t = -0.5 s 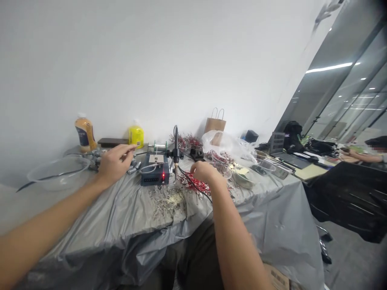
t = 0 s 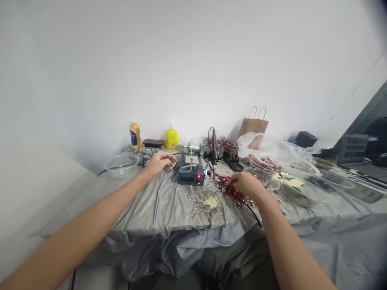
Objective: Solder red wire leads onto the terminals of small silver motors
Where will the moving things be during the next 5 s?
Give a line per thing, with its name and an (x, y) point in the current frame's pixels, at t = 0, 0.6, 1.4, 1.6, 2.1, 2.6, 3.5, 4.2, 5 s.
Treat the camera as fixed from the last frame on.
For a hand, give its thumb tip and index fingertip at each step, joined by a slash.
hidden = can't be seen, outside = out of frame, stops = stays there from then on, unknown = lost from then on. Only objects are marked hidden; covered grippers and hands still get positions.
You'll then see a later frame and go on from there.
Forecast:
flexible metal solder feed tube: (187, 170) (187, 170) (187, 170) (187, 170) (187, 170) (187, 170) (191, 176) (192, 183) (193, 183)
left hand: (177, 158)/(176, 157) (166, 145)/(164, 141) (178, 160)/(178, 155) (179, 161)/(178, 155) (172, 134)/(169, 128) (189, 197)/(192, 192) (193, 186)/(191, 183) stops
right hand: (229, 185)/(233, 184) (229, 182)/(233, 182) (229, 180)/(233, 180) (230, 173)/(234, 174) (232, 165)/(233, 166) (231, 170)/(233, 172) (231, 173)/(234, 176) (238, 177)/(233, 176) (238, 177)/(232, 176)

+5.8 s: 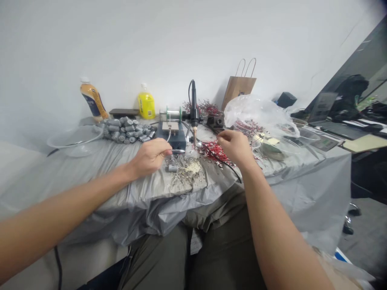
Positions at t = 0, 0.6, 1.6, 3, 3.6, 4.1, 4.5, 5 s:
right hand: (220, 140)/(216, 139) (221, 140)/(215, 139) (221, 140)/(215, 140) (220, 140)/(215, 141) (220, 140)/(215, 141) (221, 139)/(215, 140) (223, 137)/(218, 137) (214, 132)/(216, 135)

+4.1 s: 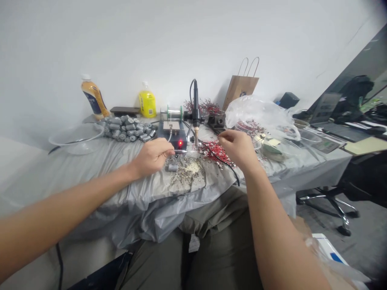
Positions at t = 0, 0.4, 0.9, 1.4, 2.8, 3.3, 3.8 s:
right hand: (222, 140)/(216, 140) (224, 138)/(219, 138) (215, 132)/(217, 136) (217, 134)/(220, 138) (215, 137)/(218, 141) (231, 135)/(226, 136) unknown

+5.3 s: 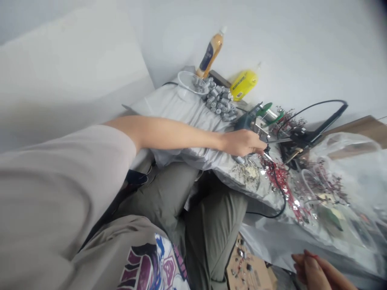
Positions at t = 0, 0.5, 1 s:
flexible metal solder feed tube: (266, 154) (260, 156) (257, 154)

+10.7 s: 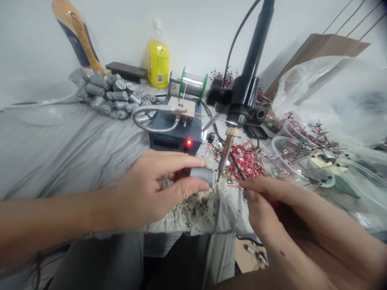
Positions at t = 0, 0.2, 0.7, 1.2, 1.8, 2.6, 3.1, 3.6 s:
red wire lead: (236, 186) (230, 186) (229, 185) (229, 186) (231, 184) (227, 183) stops
right hand: (254, 195)/(247, 197) (248, 198)/(240, 196) (248, 196)/(241, 195) (248, 195)/(242, 197) (248, 192)/(243, 193) (245, 191)/(238, 193) stops

